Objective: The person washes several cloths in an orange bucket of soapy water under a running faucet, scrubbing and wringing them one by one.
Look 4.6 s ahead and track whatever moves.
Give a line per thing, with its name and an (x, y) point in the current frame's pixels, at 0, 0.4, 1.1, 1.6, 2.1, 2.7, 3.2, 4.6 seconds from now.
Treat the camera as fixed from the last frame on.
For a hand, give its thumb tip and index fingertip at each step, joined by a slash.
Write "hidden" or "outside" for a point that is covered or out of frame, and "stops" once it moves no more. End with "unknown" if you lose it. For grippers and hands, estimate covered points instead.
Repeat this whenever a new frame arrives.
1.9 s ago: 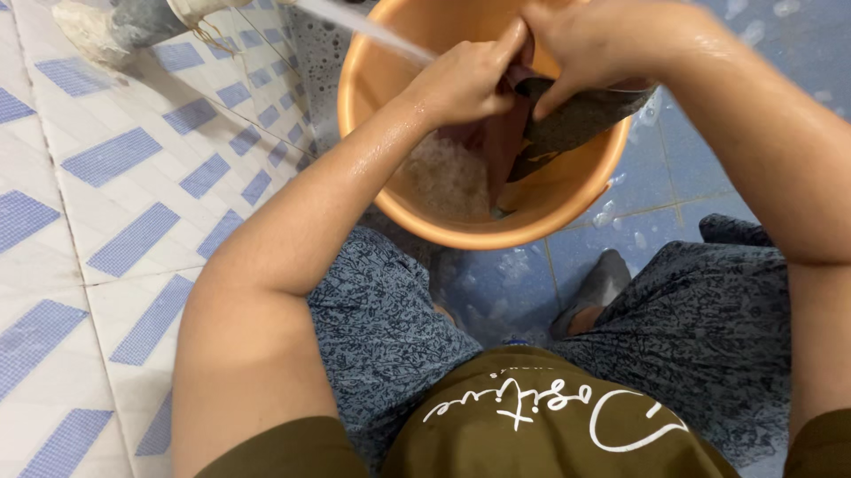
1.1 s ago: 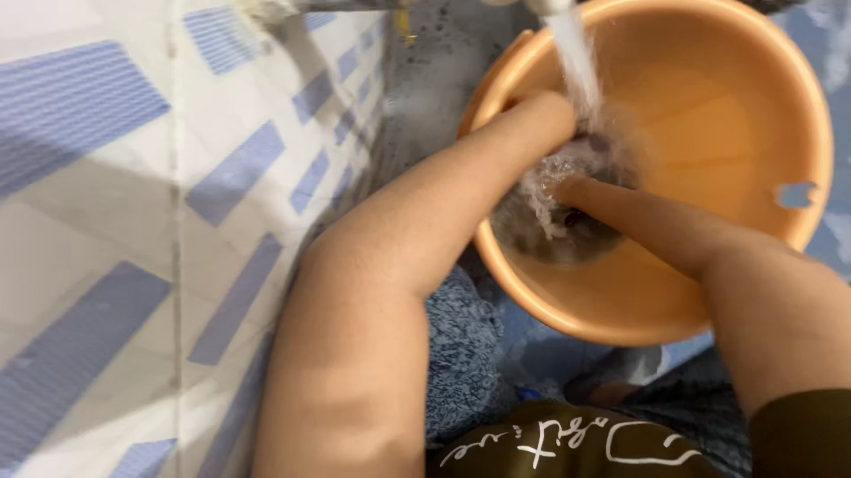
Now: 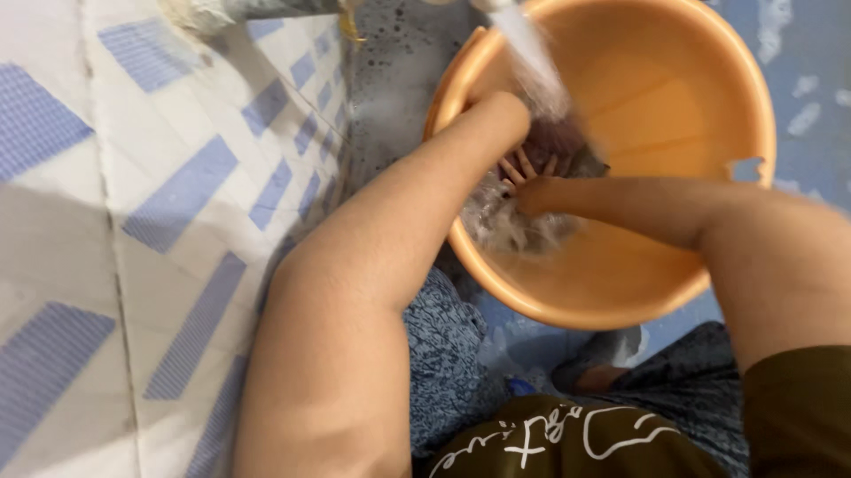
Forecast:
olive welcome mat with yellow letters: (552, 159) (546, 174) (571, 206) (568, 203) (648, 180) (543, 194) (560, 227) (599, 204)
left hand: (531, 153)/(546, 120) (522, 173)/(536, 140) (522, 187)/(534, 156) (517, 157)/(527, 120) (523, 190)/(535, 158) (510, 186)/(520, 151) (509, 182)/(517, 147) (566, 196)/(586, 130)
right hand: (524, 207)/(504, 187) (555, 170)/(541, 156) (613, 161)/(579, 137) (504, 218)/(495, 203) (778, 167)/(744, 150) (544, 203)/(538, 200) (582, 180)/(580, 183) (622, 161)/(604, 149)

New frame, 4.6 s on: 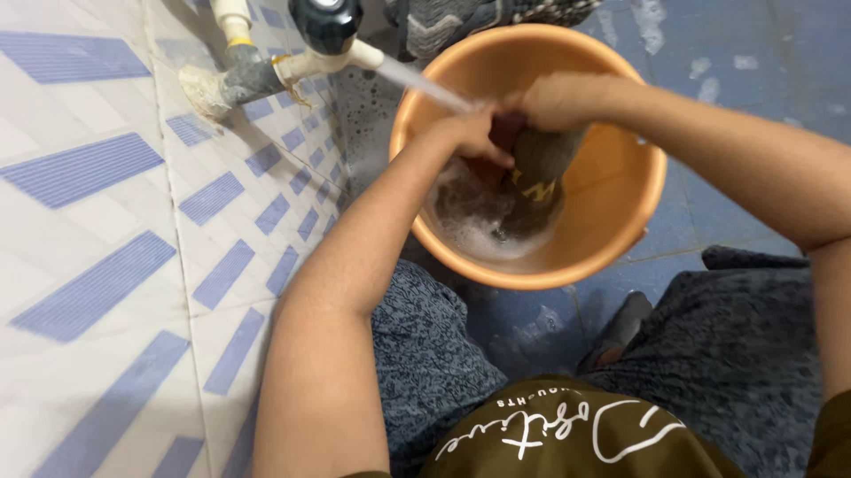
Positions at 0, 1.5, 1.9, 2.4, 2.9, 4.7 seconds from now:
olive welcome mat with yellow letters: (529, 166) (570, 137) (531, 150) (466, 157) (467, 155) (437, 128)
left hand: (502, 170)/(499, 116) (579, 66)/(585, 54) (559, 40)/(588, 33) (417, 46)/(425, 55) (395, 50)/(384, 68) (451, 70)/(447, 65)
right hand: (525, 124)/(511, 123) (696, 12)/outside (553, 155)/(565, 81) (467, 138)/(468, 77) (459, 94)/(445, 78) unknown

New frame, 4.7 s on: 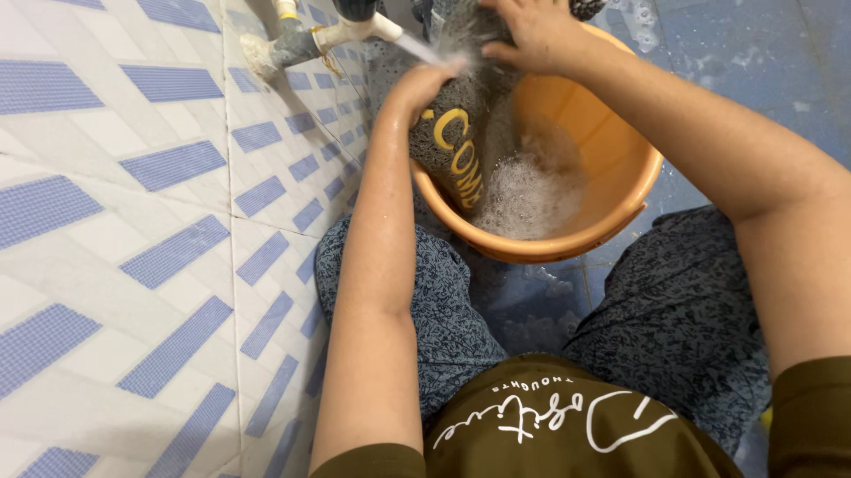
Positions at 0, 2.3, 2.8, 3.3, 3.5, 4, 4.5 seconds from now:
olive welcome mat with yellow letters: (455, 119) (541, 137) (535, 117) (581, 118) (603, 91) (625, 79) (585, 100)
left hand: (466, 65)/(464, 64) (538, 44)/(530, 41) (534, 32)/(523, 32) (589, 23)/outside (575, 24)/outside (564, 51)/outside (579, 106)/outside

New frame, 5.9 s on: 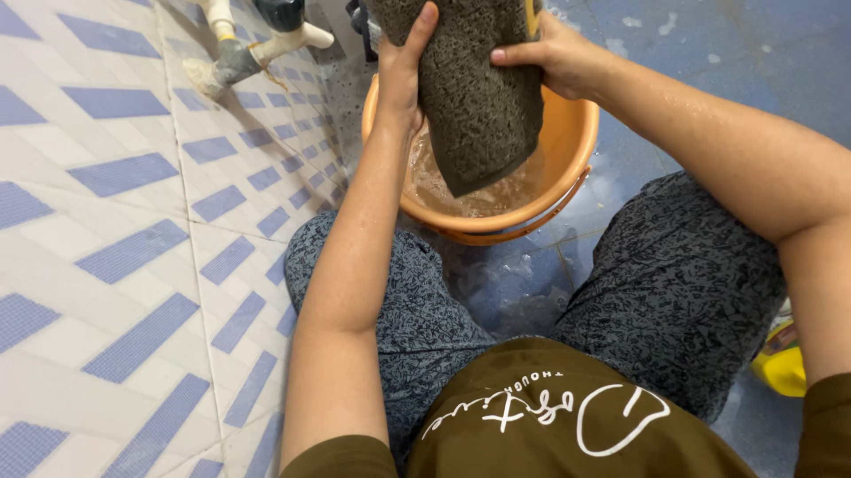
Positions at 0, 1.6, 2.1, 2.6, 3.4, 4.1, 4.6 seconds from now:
olive welcome mat with yellow letters: (476, 80) (469, 86) outside outside outside outside outside
left hand: (426, 21)/outside (482, 97)/(463, 78) (531, 68)/(516, 46) (843, 200)/(833, 163) outside outside outside
right hand: (493, 66)/(477, 33) (510, 44)/(506, 45) outside outside outside outside outside

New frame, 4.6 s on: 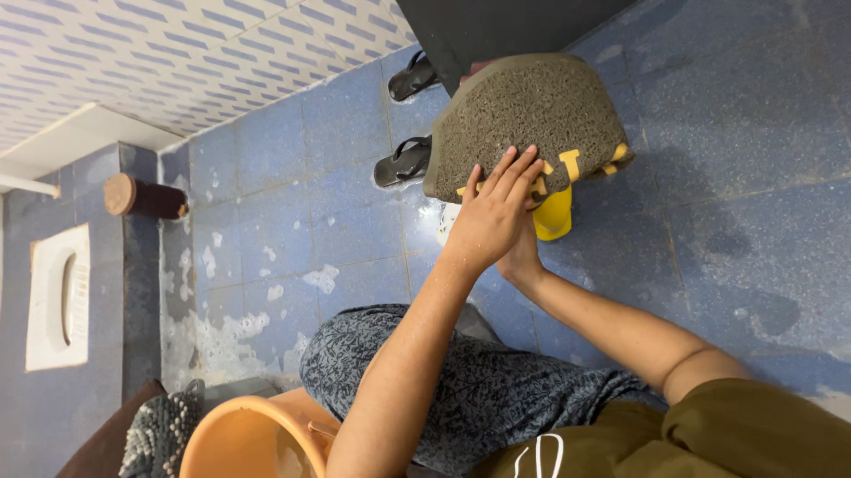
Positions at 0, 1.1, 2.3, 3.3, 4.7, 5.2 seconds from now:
gray and white zigzag knitted mat: (160, 432) (160, 432) (167, 468) outside (301, 458) (346, 473)
left hand: (530, 207)/(537, 163) (222, 474)/(226, 465) (327, 404)/(322, 397) outside (299, 461)/(309, 460) (306, 455)/(309, 454)
right hand: (517, 203)/(502, 186) outside/(215, 459) (182, 449)/(151, 447) outside outside outside

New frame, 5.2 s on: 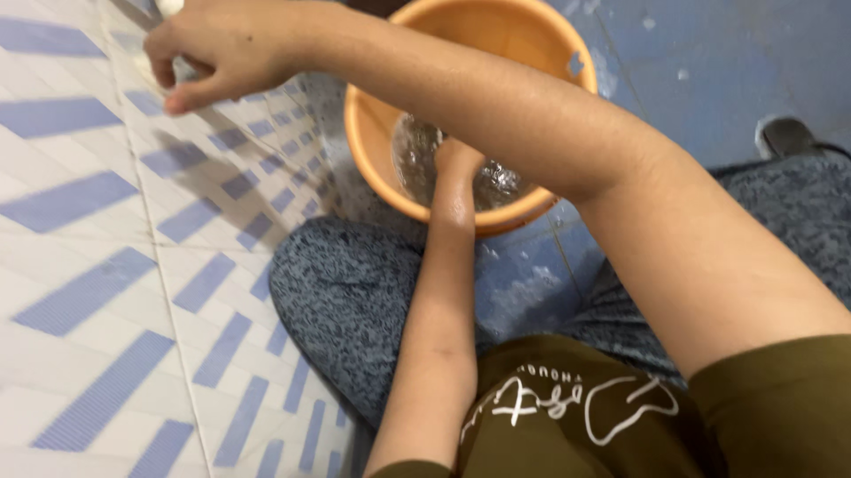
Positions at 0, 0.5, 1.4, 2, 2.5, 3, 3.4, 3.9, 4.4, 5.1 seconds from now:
gray and white zigzag knitted mat: (481, 173) (466, 130) (471, 143) (466, 166) (462, 128) (488, 110) (499, 178) (493, 101) (471, 93) (498, 63)
left hand: (490, 125)/(475, 124) (488, 144)/(477, 149) (466, 115)/(450, 115) (450, 176)/(451, 162) (472, 91)/(467, 92) (475, 60)/(474, 54) (477, 164)/(482, 158) (476, 25)/(477, 3) (452, 41)/(457, 20) (440, 97)/(434, 80)
right hand: (170, 94)/(180, 69) (514, 94)/(519, 91) (539, 120)/(542, 122) (467, 179)/(458, 159) (496, 94)/(502, 84) (507, 92)/(526, 79) (470, 174)/(478, 172) (522, 8)/(513, 13) (490, 43)/outside outside

